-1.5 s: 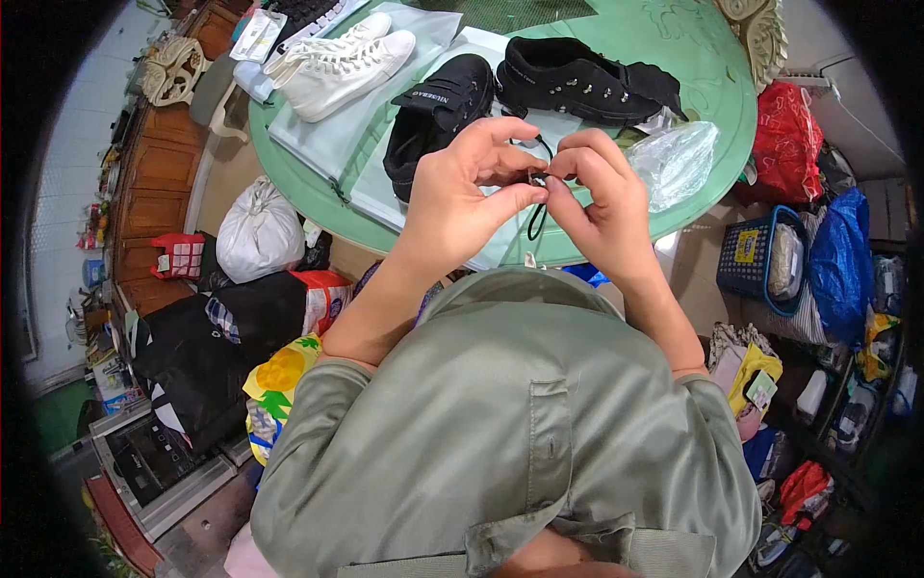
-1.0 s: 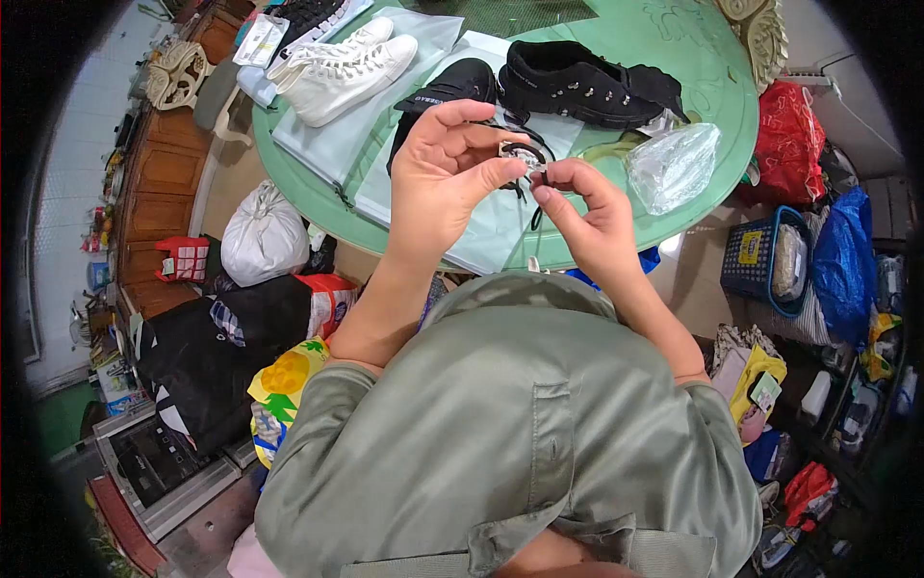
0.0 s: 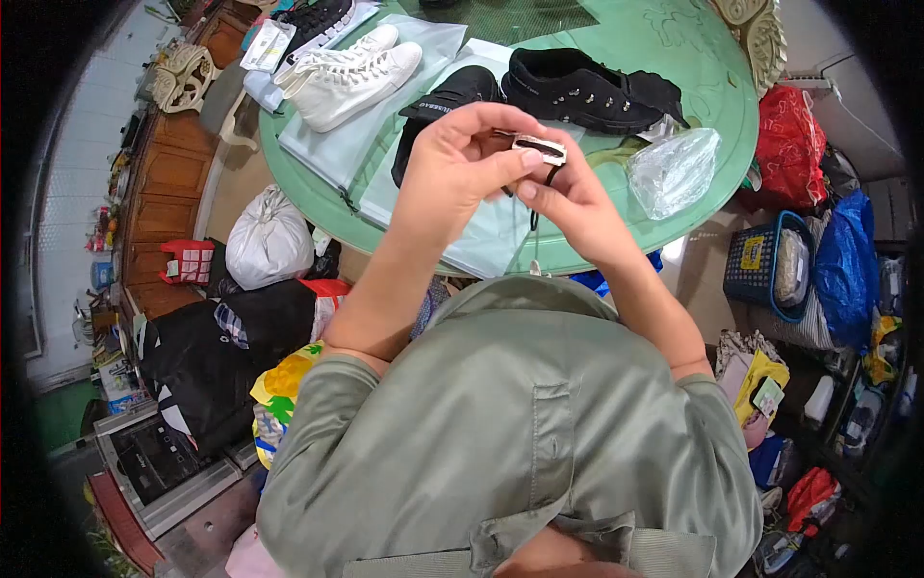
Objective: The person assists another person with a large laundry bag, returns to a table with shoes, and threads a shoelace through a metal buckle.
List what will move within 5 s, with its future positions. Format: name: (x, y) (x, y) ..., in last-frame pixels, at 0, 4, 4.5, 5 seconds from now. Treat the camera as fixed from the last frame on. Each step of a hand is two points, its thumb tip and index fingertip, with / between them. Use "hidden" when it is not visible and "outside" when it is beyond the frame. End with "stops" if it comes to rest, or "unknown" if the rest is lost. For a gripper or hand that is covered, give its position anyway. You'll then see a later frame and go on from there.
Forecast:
metal buckle: (539, 147) hidden hidden (510, 40)
black shoelace: (549, 176) hidden outside (520, 196)
right hand: (526, 180)/(522, 151) (521, 154)/(511, 163) (575, 107)/(562, 78) (523, 164)/(522, 172)

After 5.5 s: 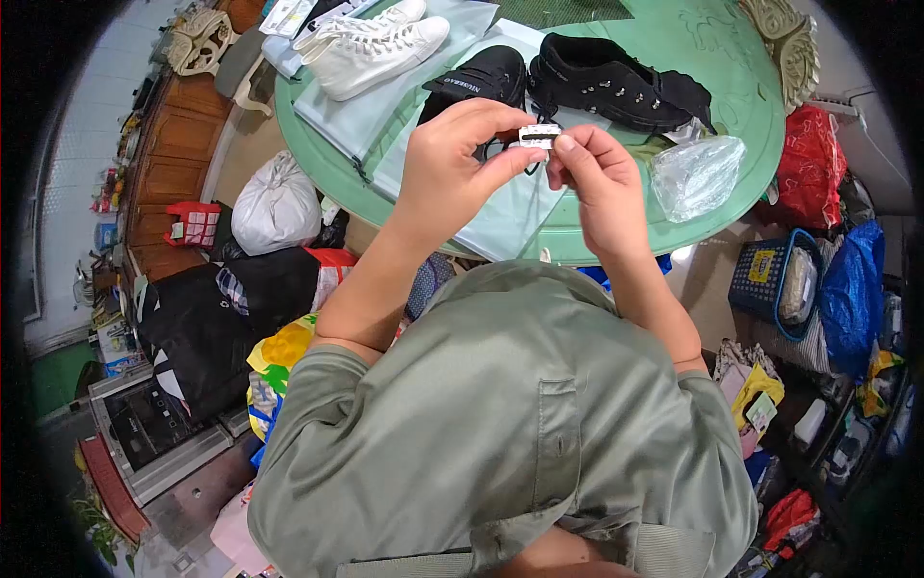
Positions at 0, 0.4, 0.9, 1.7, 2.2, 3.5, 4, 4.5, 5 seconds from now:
metal buckle: (539, 136) (534, 147) (546, 162) (553, 162) (539, 160) (545, 173) (558, 185) (555, 179) (553, 138)
black shoelace: (534, 156) (542, 125) (544, 127) (547, 127) (553, 131) (555, 137) (558, 142) (555, 142) (535, 180)
left hand: (531, 156)/(524, 125) (542, 169)/(537, 138) (539, 180)/(546, 148) (545, 187)/(546, 153) (533, 178)/(523, 143) (543, 193)/(547, 165) (540, 176)/(549, 177) (536, 173)/(542, 172) (544, 124)/(547, 128)
right hand: (559, 148)/(556, 148) (560, 157)/(568, 142) (561, 173)/(574, 160) (569, 170)/(586, 163) (575, 169)/(557, 163) (570, 184)/(571, 180) (585, 184)/(586, 183) (582, 174)/(585, 174) (577, 133)/(537, 131)

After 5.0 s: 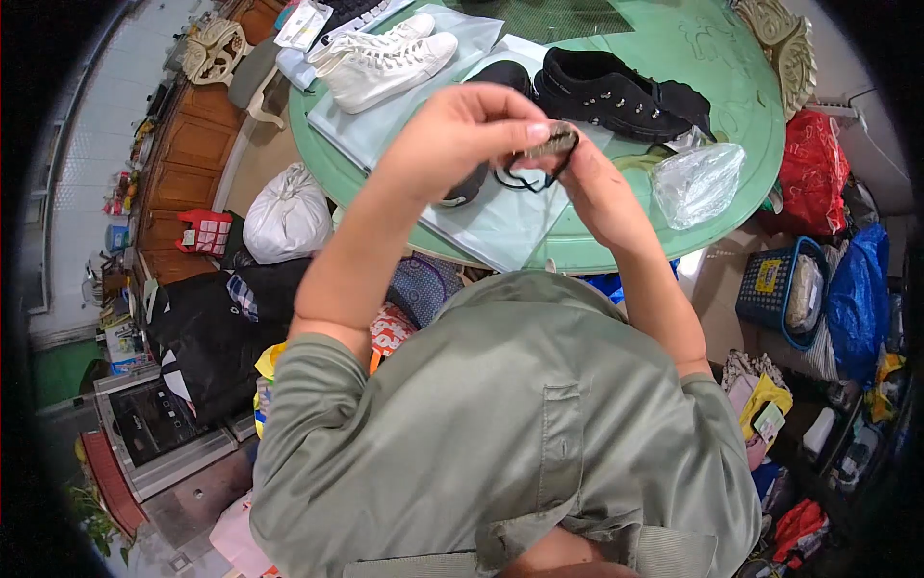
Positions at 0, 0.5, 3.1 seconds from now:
black shoelace: (534, 182) (598, 127) hidden
right hand: (572, 137)/(536, 137) (594, 148)/(588, 171) (556, 176)/(547, 185)

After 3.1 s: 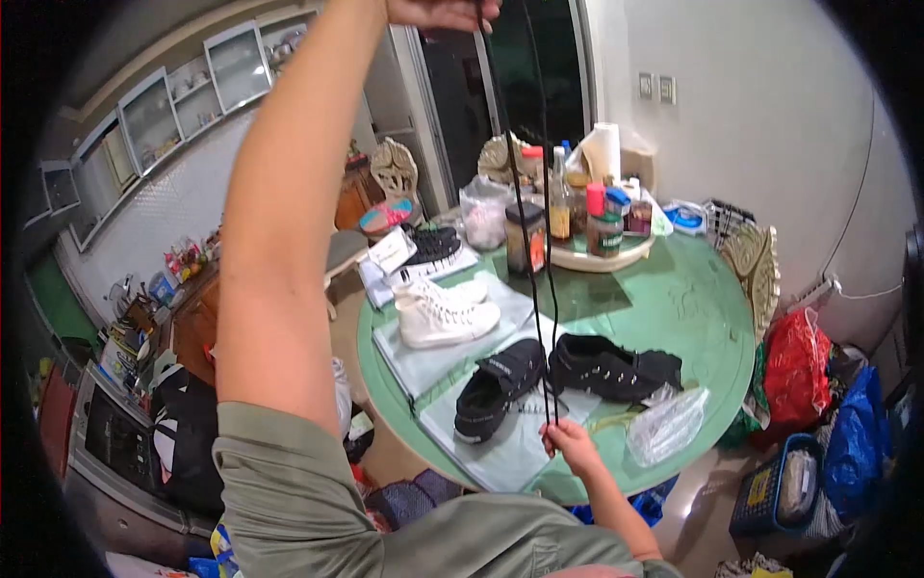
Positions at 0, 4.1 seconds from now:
black shoelace: (534, 224) (569, 207)
left hand: outside (546, 6)/outside
right hand: (549, 428)/(542, 434) (624, 81)/(588, 70)

